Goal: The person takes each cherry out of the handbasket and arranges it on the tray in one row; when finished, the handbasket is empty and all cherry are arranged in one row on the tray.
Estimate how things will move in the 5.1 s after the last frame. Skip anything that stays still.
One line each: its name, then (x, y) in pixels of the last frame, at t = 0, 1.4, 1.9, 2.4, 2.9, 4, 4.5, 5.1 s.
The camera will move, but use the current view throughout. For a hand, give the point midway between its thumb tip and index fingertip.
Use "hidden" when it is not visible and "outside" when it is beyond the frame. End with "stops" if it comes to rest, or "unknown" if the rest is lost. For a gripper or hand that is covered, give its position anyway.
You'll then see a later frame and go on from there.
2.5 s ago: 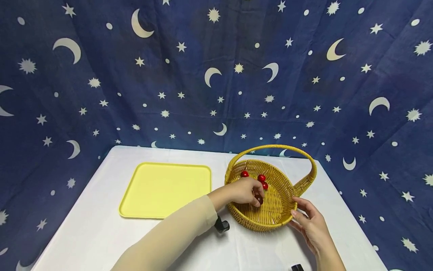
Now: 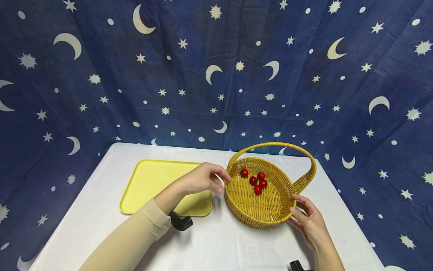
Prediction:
red cherry: (258, 190) (256, 195) (260, 191) (216, 183) (192, 177) stops
left hand: (228, 188) (260, 200) (265, 196) (220, 186) (196, 179) (208, 175) (248, 190) (258, 179)

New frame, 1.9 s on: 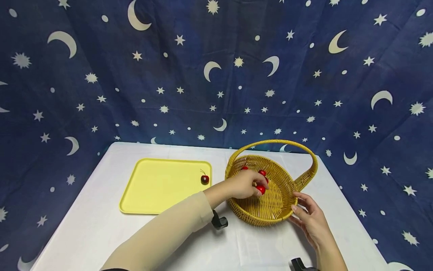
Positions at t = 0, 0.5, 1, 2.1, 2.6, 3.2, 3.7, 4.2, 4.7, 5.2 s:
red cherry: (260, 189) (215, 181) (192, 176) stops
red cherry: (254, 177) (254, 177) (254, 177) (254, 177) (254, 177) (254, 177) (258, 180) (262, 183) (232, 184) (183, 176)
left hand: (265, 194) (219, 185) (196, 178) (207, 174) (248, 189) (259, 177) (259, 188) (267, 188) (236, 189) (187, 179)

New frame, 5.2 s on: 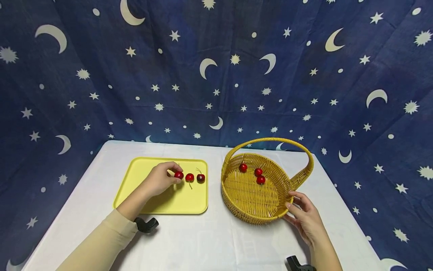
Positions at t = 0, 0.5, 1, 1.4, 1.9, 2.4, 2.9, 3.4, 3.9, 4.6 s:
red cherry: (260, 180) (260, 180) (260, 180) (260, 180) (260, 180) (260, 180) (258, 186) (258, 191) (237, 184) (167, 175)
left hand: (182, 178) (181, 179) (179, 176) (202, 178) (249, 190) (263, 185) (263, 191) (262, 194) (243, 188) (171, 175)

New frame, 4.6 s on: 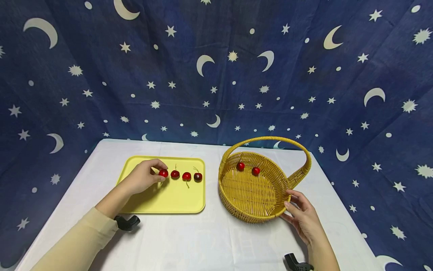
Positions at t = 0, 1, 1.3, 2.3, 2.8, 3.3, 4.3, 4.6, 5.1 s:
red cherry: (240, 166) (240, 166) (240, 166) hidden hidden (249, 178) (248, 182) (216, 179) (155, 168)
left hand: (167, 174) (165, 171) (178, 171) (257, 178) (257, 169) (252, 181) (251, 186) (220, 183) (160, 171)

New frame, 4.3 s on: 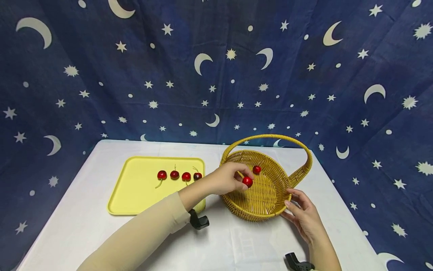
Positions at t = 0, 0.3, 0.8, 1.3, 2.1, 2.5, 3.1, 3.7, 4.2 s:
red cherry: (248, 181) (216, 179) (154, 169) (150, 175) stops
left hand: (251, 186) (220, 183) (159, 171) (152, 178) (151, 177) (151, 173) (219, 185) (270, 170) (268, 169)

